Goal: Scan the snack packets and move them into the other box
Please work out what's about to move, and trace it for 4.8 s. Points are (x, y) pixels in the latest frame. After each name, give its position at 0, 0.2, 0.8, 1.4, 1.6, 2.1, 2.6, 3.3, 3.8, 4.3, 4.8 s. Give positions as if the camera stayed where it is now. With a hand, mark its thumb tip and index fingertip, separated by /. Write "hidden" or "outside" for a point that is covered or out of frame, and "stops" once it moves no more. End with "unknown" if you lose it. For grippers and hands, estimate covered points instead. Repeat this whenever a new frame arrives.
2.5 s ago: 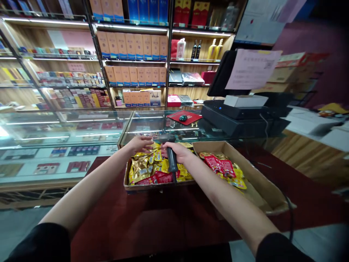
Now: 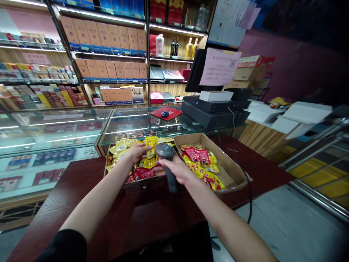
gray handheld barcode scanner: (168, 164) (164, 177) (160, 182) (169, 167) (174, 150) (228, 153) (247, 159) (144, 159) (142, 163) (164, 157) (164, 183)
yellow snack packet: (151, 146) (152, 146) (152, 146) (153, 145) (156, 146) (206, 150) (219, 165) hidden hidden hidden hidden
gold foil snack packet: hidden hidden hidden hidden hidden hidden hidden (125, 158) (125, 158) (152, 157) (150, 157)
left hand: (154, 148)/(150, 145) (153, 149)/(149, 146) (153, 149)/(151, 146) (153, 148)/(150, 145) (157, 147)/(156, 144) (209, 150)/(206, 148) (223, 158)/(218, 155) (124, 156)/(121, 152) (126, 168)/(125, 157) (154, 153)/(150, 147) (152, 154)/(150, 149)
right hand: (158, 161)/(159, 159) (153, 175)/(156, 175) (149, 180)/(152, 184) (161, 165)/(161, 162) (169, 149)/(167, 145) (219, 150)/(218, 146) (237, 155)/(234, 150) (138, 159)/(135, 156) (135, 165)/(132, 160) (160, 153)/(156, 151) (153, 180)/(155, 180)

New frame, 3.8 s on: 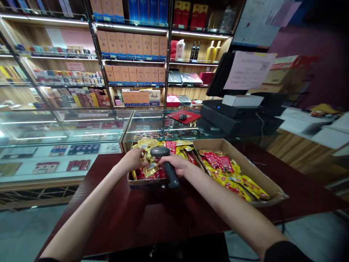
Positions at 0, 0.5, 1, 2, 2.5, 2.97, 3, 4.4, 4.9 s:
gray handheld barcode scanner: (166, 163) (186, 159) (188, 184) (190, 186) (194, 156) (255, 156) (259, 157) (187, 167) (189, 160)
gold foil snack packet: (148, 156) (172, 158) (170, 158) (172, 157) (180, 151) (230, 152) (234, 153) (239, 175) (239, 175)
left hand: (148, 165)/(147, 155) (175, 154)/(171, 148) (174, 155)/(170, 150) (173, 156)/(170, 151) (182, 152)/(178, 148) (235, 151)/(229, 150) (239, 153)/(232, 152) (170, 174)/(168, 175) (172, 155)/(168, 154)
right hand: (159, 163)/(156, 159) (182, 155)/(178, 152) (178, 180)/(178, 180) (180, 181)/(180, 178) (187, 152)/(187, 150) (245, 151)/(247, 150) (249, 152)/(251, 151) (178, 166)/(179, 163) (180, 159)/(181, 157)

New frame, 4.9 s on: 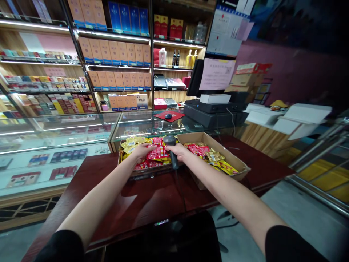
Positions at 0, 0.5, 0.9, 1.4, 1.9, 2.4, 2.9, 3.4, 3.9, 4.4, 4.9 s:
gray handheld barcode scanner: (172, 149) (170, 154) (169, 163) (163, 176) (163, 177) (163, 177) (166, 175) (209, 149) (249, 153) (190, 149) (155, 157)
red snack packet: (156, 151) (159, 143) (154, 142) (155, 144) (155, 144) (155, 143) (169, 144) (185, 145) (220, 167) stops
right hand: (165, 149)/(166, 147) (165, 146)/(168, 146) (160, 160)/(161, 160) (155, 177)/(157, 181) (155, 177)/(158, 182) (155, 177)/(158, 182) (158, 173)/(159, 177) (201, 145)/(202, 143) (238, 148)/(237, 146) (182, 147)/(181, 145) (147, 157)/(147, 155)

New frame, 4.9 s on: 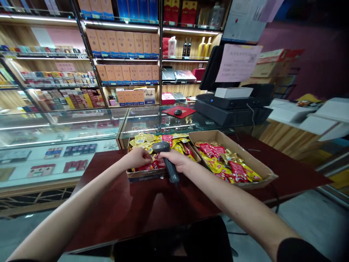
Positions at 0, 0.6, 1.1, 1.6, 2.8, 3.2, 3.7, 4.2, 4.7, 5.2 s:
gray handheld barcode scanner: (167, 159) (176, 154) (187, 155) (184, 164) (178, 182) (188, 149) (215, 138) (221, 140) (192, 151) (188, 153)
red snack packet: (150, 165) (158, 160) (171, 144) (167, 143) (167, 146) (169, 147) (200, 135) hidden hidden hidden
yellow snack packet: hidden hidden hidden hidden hidden hidden (178, 155) (178, 155) (178, 155) (169, 152)
left hand: (151, 162)/(151, 163) (161, 152)/(161, 153) (171, 144)/(168, 144) (168, 142)/(163, 142) (167, 146)/(164, 144) (170, 146)/(166, 144) (200, 131)/(196, 132) (202, 131)/(196, 131) (175, 153)/(174, 150) (173, 154)/(168, 143)
right hand: (158, 158)/(158, 156) (168, 154)/(167, 149) (186, 147)/(184, 145) (177, 160)/(178, 157) (168, 183)/(170, 187) (181, 147)/(180, 145) (208, 133)/(210, 132) (212, 133)/(211, 132) (182, 149)/(184, 148) (180, 151)/(181, 149)

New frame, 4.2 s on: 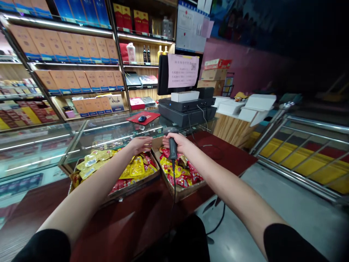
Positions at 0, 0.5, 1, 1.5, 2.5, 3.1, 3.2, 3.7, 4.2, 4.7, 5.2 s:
gray handheld barcode scanner: (172, 145) (146, 162) (140, 166) (128, 168) (133, 185) (118, 232) (119, 231) (119, 234) (137, 190) (169, 149) (155, 148)
yellow snack packet: (135, 169) (135, 169) (125, 167) (115, 168) (116, 166) (117, 165) (116, 164) (116, 164) (121, 166) (156, 142) hidden
left hand: (154, 139)/(152, 139) (130, 167)/(131, 163) (127, 170)/(123, 158) (109, 174)/(111, 152) (117, 168)/(112, 167) (116, 168)/(110, 166) (116, 169)/(110, 166) (113, 168)/(108, 167) (120, 169)/(115, 166) (156, 143)/(155, 141) (134, 148)/(135, 144)
right hand: (164, 139)/(163, 138) (137, 161)/(139, 160) (132, 166)/(133, 164) (123, 169)/(118, 167) (124, 189)/(123, 181) (102, 240)/(110, 236) (103, 237)/(110, 238) (103, 238)/(110, 245) (127, 191)/(128, 183) (161, 145)/(161, 143) (146, 144)/(146, 144)

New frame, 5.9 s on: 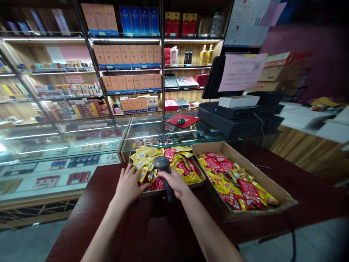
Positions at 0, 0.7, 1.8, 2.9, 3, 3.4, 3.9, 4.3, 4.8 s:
gray handheld barcode scanner: (165, 175) (190, 168) (189, 169) (179, 185) (179, 184) (178, 184) (216, 163) (275, 167) (228, 165)
yellow snack packet: hidden (179, 167) (168, 154) (166, 146) (166, 145) (166, 146) (195, 155) (230, 185) hidden
left hand: (147, 181)/(144, 168) (186, 175)/(189, 169) (170, 156)/(168, 153) (167, 147)/(165, 144) (167, 148)/(165, 144) (167, 148)/(165, 144) (196, 154)/(195, 152) (243, 156)/(239, 153) (200, 154)/(198, 151)
right hand: (158, 172)/(159, 171) (187, 163)/(185, 162) (183, 167)/(183, 165) (169, 185)/(171, 185) (170, 185)/(172, 186) (170, 186)/(170, 186) (210, 156)/(208, 155) (267, 158)/(264, 157) (222, 158)/(219, 154)

